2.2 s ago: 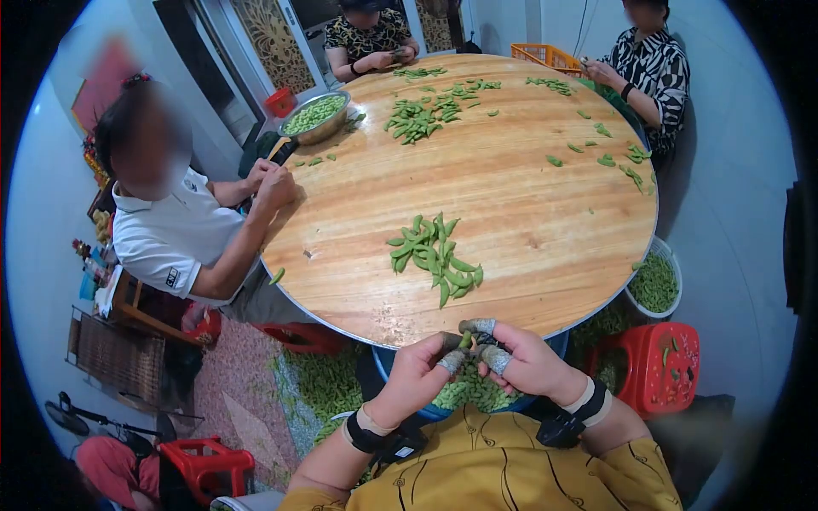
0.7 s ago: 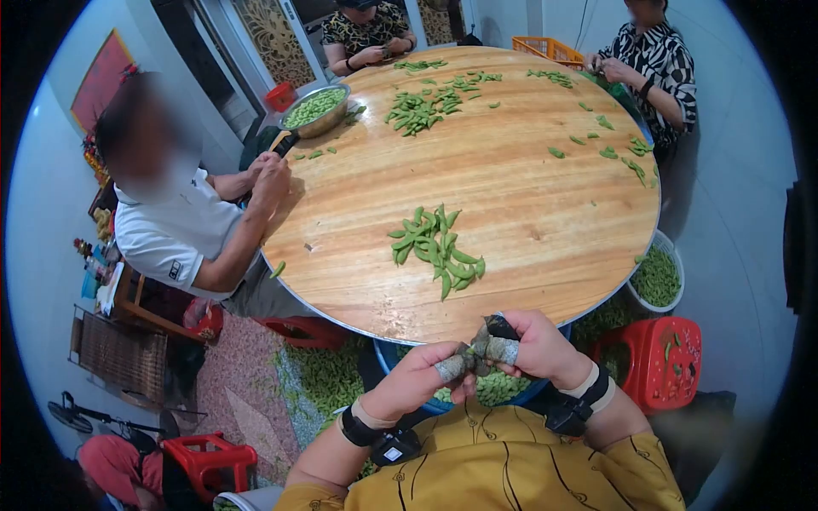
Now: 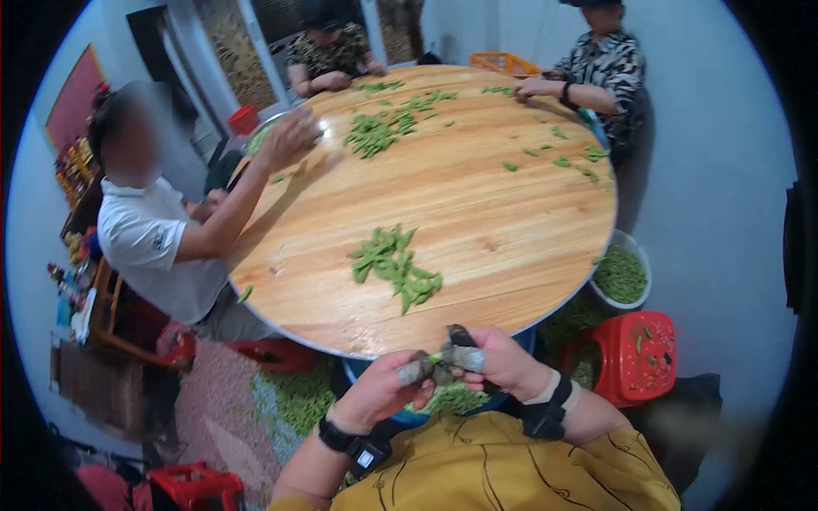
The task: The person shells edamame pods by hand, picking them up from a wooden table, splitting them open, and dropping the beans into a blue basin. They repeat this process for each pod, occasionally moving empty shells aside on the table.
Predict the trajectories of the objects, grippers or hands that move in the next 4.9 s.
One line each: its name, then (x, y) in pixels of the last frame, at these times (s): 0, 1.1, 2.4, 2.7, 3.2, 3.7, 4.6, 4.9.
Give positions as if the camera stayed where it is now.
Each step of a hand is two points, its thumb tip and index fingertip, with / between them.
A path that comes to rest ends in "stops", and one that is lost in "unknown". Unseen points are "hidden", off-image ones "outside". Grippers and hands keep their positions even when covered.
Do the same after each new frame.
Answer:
small black-handled knife: (461, 339) (452, 347) (471, 333) (458, 352) (450, 356) (444, 360) (457, 356) (455, 361)
left hand: (421, 362)/(432, 369) (421, 366)/(429, 373) (423, 363)/(430, 350) (432, 366)/(432, 357) (427, 369)/(431, 363) (418, 373)/(429, 364) (423, 365)/(432, 367) (415, 375)/(425, 369)
right hand: (450, 357)/(445, 355) (440, 356)/(435, 356) (462, 344)/(450, 340) (456, 369)/(442, 359) (447, 368)/(428, 351) (445, 360)/(424, 361) (446, 363)/(432, 352) (448, 372)/(446, 360)

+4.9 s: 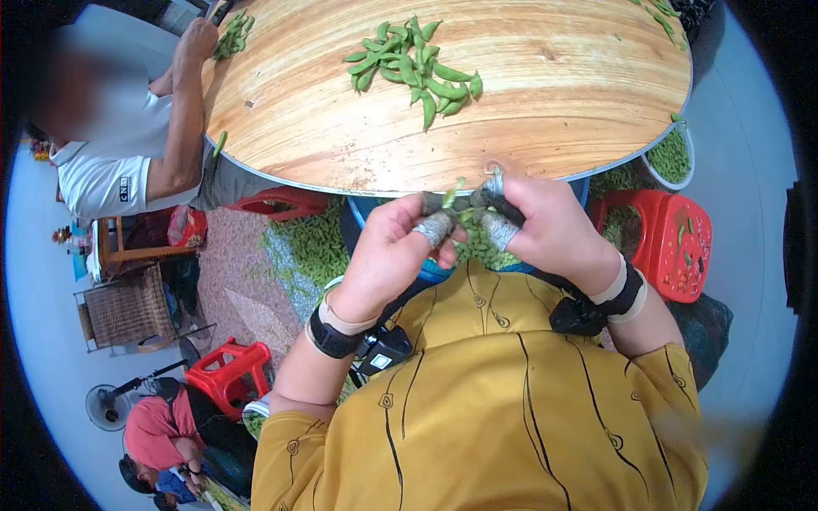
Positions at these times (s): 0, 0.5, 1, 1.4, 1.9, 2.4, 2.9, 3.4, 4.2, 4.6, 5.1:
green edamame pod: (454, 198) (479, 268) hidden hidden hidden hidden hidden hidden hidden hidden hidden
green edamame pod: (446, 91) (446, 91) (441, 90) (465, 162) (453, 151) (468, 183) (453, 184) (465, 201) (464, 218) stops
small black-handled knife: (504, 207) (510, 216) (471, 89) (500, 138) (496, 171) (496, 185) (484, 191) (504, 220) (492, 226) (490, 217) (508, 215)
left hand: (443, 224)/(458, 215) (463, 264)/(455, 257) (352, 234)/(342, 228) (415, 158)/(427, 138) (444, 180)/(459, 174) (442, 201)/(443, 186) (434, 207)/(433, 201) (454, 223)/(464, 214) (454, 235)/(466, 246) (448, 233)/(443, 216) (442, 237)/(454, 243)
right hand: (492, 223)/(491, 204) (491, 244)/(492, 232) (464, 101)/(469, 86) (478, 165)/(465, 135) (490, 194)/(469, 170) (499, 199)/(466, 179) (489, 206)/(452, 194) (496, 210)/(466, 203) (495, 233)/(469, 229) (490, 230)/(462, 226) (494, 240)/(478, 222)

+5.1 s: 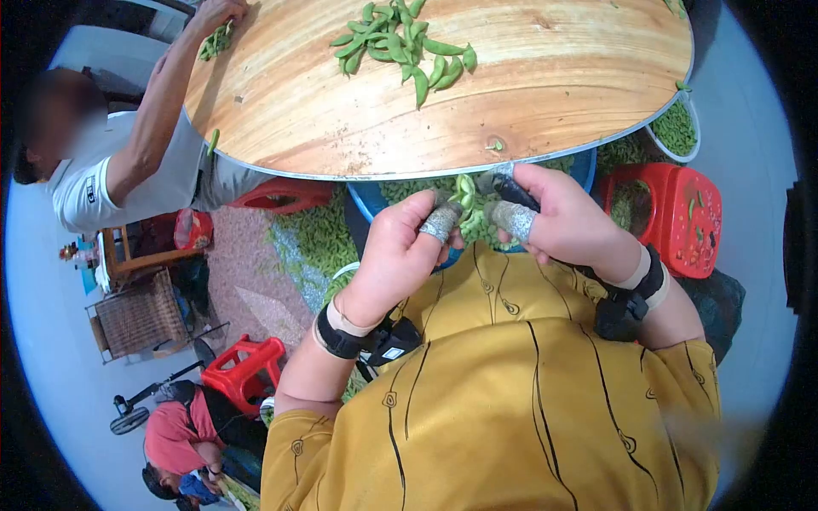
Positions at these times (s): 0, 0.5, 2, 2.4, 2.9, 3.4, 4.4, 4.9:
green edamame pod: (465, 195) (447, 210) hidden hidden hidden hidden hidden hidden
green edamame pod: (469, 57) (469, 57) (475, 139) (472, 184) (461, 146) (467, 161) (474, 172) (459, 158)
small black-handled knife: (514, 192) (507, 199) (505, 91) (509, 127) (499, 158) (495, 158) (517, 150) (509, 168)
left hand: (445, 219)/(458, 225) (427, 238)/(442, 232) (427, 182)/(434, 150) (440, 180)/(473, 199) (451, 168)/(462, 161) (445, 178)/(446, 169) (460, 198)/(472, 198) (444, 176)/(458, 180)
right hand: (500, 219)/(482, 201) (504, 212)/(509, 195) (485, 108)/(486, 126) (484, 158)/(470, 154) (505, 185)/(475, 136) (500, 181)/(461, 152) (495, 175)/(483, 166) (496, 194)/(494, 175)

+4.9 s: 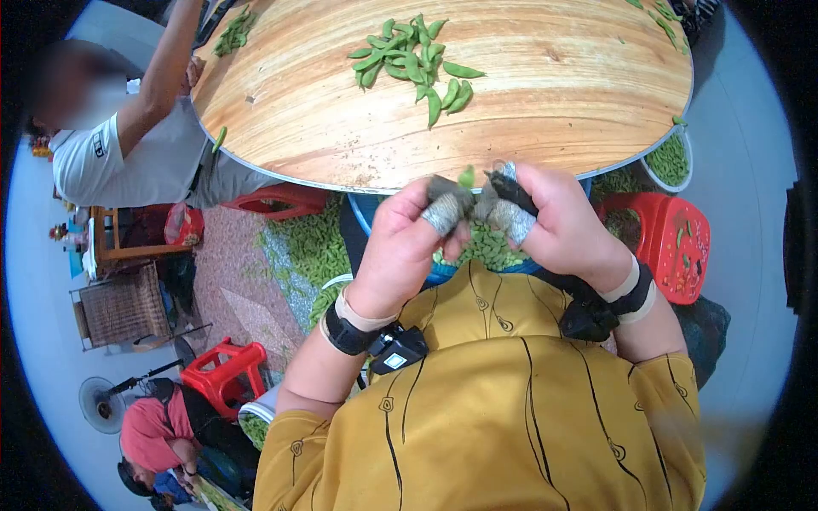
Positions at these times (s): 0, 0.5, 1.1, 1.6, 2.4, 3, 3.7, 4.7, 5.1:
green edamame pod: (467, 179) (505, 208) (479, 190) (493, 203) (487, 222) (478, 203) (498, 234) (485, 234) (473, 246)
small black-handled knife: (513, 192) (582, 191) (525, 193) (519, 202) (516, 220) (535, 214) (530, 215) (520, 209) (520, 225)
left hand: (453, 195)/(465, 199) (474, 207)/(492, 231) (469, 222)/(483, 206) (474, 227)/(480, 217) (459, 225)/(489, 218) (463, 229)/(473, 217) (464, 256)/(476, 244) (467, 248)/(465, 239) (447, 239)/(464, 251)
right hand: (499, 215)/(498, 197) (556, 212)/(554, 192) (519, 213)/(497, 191) (518, 215)/(485, 192) (501, 235)/(473, 213) (517, 233)/(508, 206) (511, 239)/(510, 220) (496, 234)/(488, 231) (488, 249)/(483, 236)

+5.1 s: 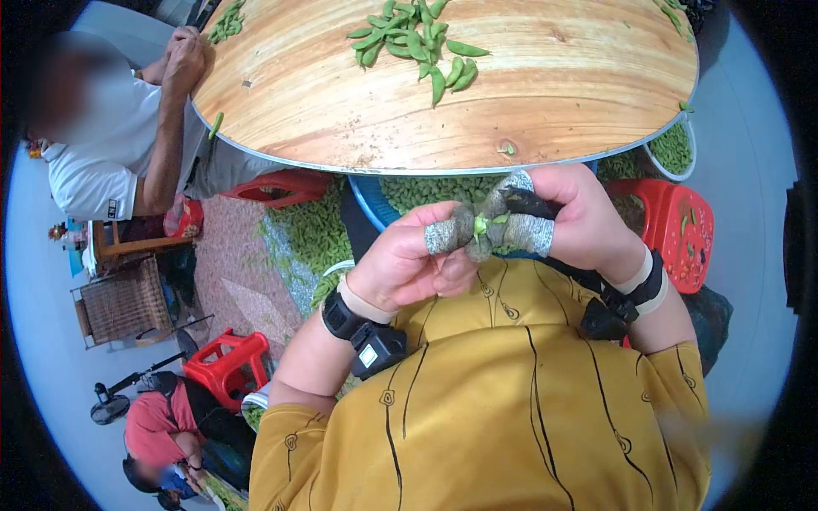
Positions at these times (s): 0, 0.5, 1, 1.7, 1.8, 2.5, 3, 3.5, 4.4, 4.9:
green edamame pod: (482, 226) (487, 216) (478, 205) (508, 273) (494, 265) (358, 217) hidden hidden hidden hidden
green edamame pod: (467, 50) (467, 50) (467, 50) (467, 50) (467, 50) (458, 49) (497, 122) (471, 189) stops
small black-handled knife: (530, 204) (523, 194) (529, 202) (521, 214) (510, 223) (458, 30) (515, 71) (520, 169) (511, 189) (507, 190)
left hand: (455, 218)/(472, 232) (470, 215)/(480, 228) (466, 208)/(481, 226) (476, 272)/(479, 280) (469, 267)/(472, 267) (327, 237)/(326, 229) (314, 232)/(321, 206) (452, 218)/(478, 225) (467, 216)/(469, 205) (451, 214)/(448, 208)
right hand: (498, 229)/(492, 216) (504, 222)/(494, 204) (503, 226)/(492, 202) (504, 248)/(509, 246) (497, 244)/(504, 230) (462, 42)/(467, 32) (496, 104)/(503, 99) (498, 195)/(485, 178) (509, 206)/(475, 189) (509, 214)/(473, 195)

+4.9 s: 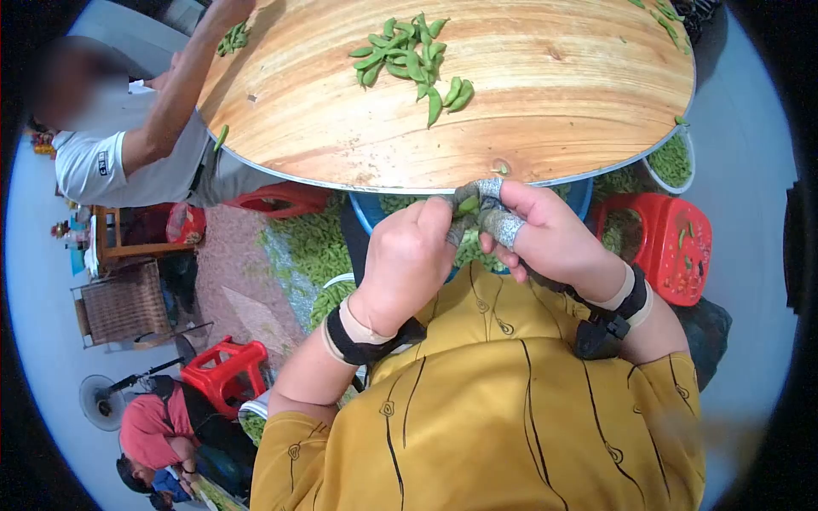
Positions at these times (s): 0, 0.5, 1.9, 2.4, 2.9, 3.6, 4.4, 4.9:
green edamame pod: (468, 204) (477, 214) (440, 238) hidden hidden hidden hidden hidden
green edamame pod: (452, 91) (452, 91) (452, 91) (443, 86) (451, 147) (480, 176) (478, 212) (476, 204)
small black-handled knife: (498, 208) hidden (497, 228) (470, 73) (493, 167) (516, 187) (507, 203) (512, 210)
left hand: (444, 231)/(441, 225) (452, 241)/(471, 238) (424, 250)/(430, 247) (384, 236)/(385, 220) (451, 172)/(467, 166) (462, 203)/(470, 193) (478, 227)/(475, 211) (460, 207)/(481, 212)
right hand: (499, 231)/(466, 213) (499, 228)/(494, 197) (508, 238)/(506, 222) (469, 86)/(467, 74) (478, 178)/(466, 150) (514, 211)/(483, 183) (507, 222)/(475, 208) (504, 228)/(481, 208)

